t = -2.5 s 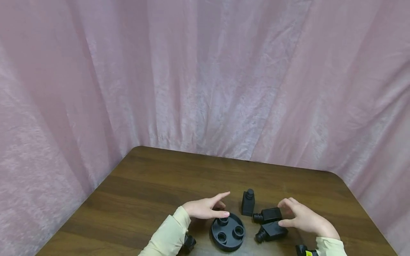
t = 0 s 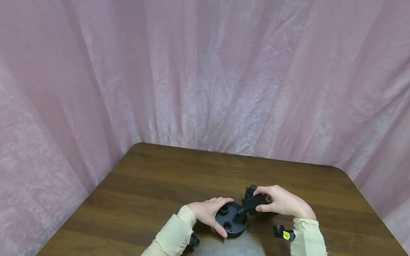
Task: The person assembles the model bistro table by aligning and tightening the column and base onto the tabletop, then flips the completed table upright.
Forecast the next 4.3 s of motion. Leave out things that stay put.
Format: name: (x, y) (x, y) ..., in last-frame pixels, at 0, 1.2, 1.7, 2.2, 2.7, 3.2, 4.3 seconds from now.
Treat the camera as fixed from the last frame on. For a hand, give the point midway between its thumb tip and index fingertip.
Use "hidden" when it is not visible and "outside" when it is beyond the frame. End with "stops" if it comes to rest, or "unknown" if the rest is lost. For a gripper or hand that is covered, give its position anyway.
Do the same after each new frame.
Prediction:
black square leg with threaded tip: (254, 203) (245, 205) (243, 208) (245, 207) (245, 209) (242, 208) (243, 204)
right hand: (252, 202) (243, 201) (240, 203) (239, 202) (244, 204) (241, 205) (240, 195)

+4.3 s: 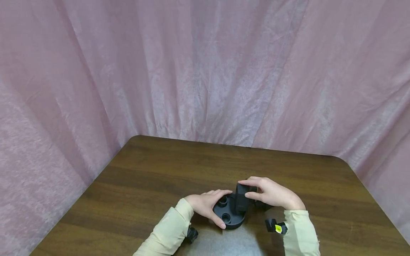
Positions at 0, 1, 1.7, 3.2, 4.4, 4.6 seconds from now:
right hand: (239, 188) (242, 192) (244, 198) (238, 201) (235, 195) (238, 195)

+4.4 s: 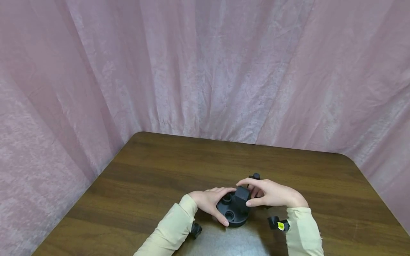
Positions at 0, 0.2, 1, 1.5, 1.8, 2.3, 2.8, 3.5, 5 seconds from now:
right hand: (240, 194) (243, 193) (247, 192) (245, 194) (248, 193) (253, 196) (251, 196) (260, 185) (262, 194)

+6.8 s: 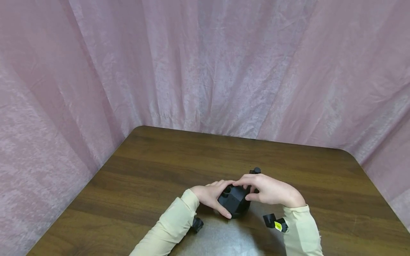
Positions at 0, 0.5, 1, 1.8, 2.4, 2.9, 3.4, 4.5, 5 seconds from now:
right hand: (237, 192) (238, 196) (237, 198) (236, 200) (239, 197) (236, 203) (234, 203) (224, 197) (233, 194)

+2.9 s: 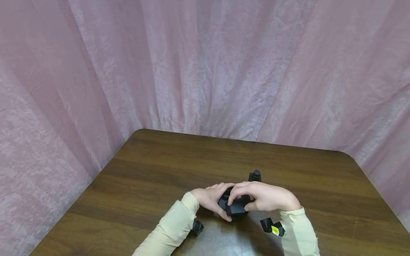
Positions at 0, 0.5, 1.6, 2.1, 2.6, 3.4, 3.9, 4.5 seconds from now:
black square leg with threaded tip: (236, 207) (234, 206) (230, 200) (232, 201) (234, 202) (232, 204) (233, 209) (232, 209)
right hand: (236, 205) (233, 206) (223, 199) (232, 196) (233, 196) (234, 200) (231, 202) (233, 206)

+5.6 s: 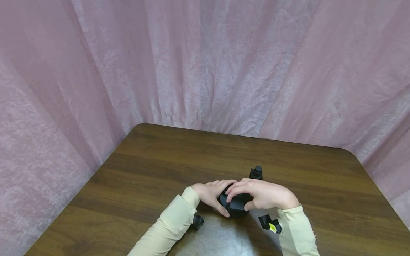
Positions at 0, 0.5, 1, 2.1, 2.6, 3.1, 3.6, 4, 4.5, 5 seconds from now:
black round tabletop with three sockets: (233, 200) (233, 200) (233, 200) (244, 208) (242, 206) (237, 200) (235, 198) stops
black square leg with threaded tip: hidden hidden hidden (256, 191) (251, 187) (236, 179) (233, 178) (229, 175) stops
black square leg with threaded tip: (236, 205) (235, 205) (235, 205) (254, 214) (254, 211) (252, 198) (249, 195) (249, 188) (249, 187) (249, 192)
black square leg with threaded tip: (256, 174) (256, 174) (256, 174) (256, 174) (254, 174) (252, 177) (253, 175) (255, 169) (252, 167) (242, 179)
left hand: (231, 196) (231, 196) (231, 197) (234, 200) (227, 202) (221, 203) (220, 201) (220, 200) (220, 195) (220, 194)
right hand: (235, 204) (233, 206) (233, 207) (263, 170) (250, 180) (247, 181) (251, 178) (252, 167) (246, 167) (236, 179)

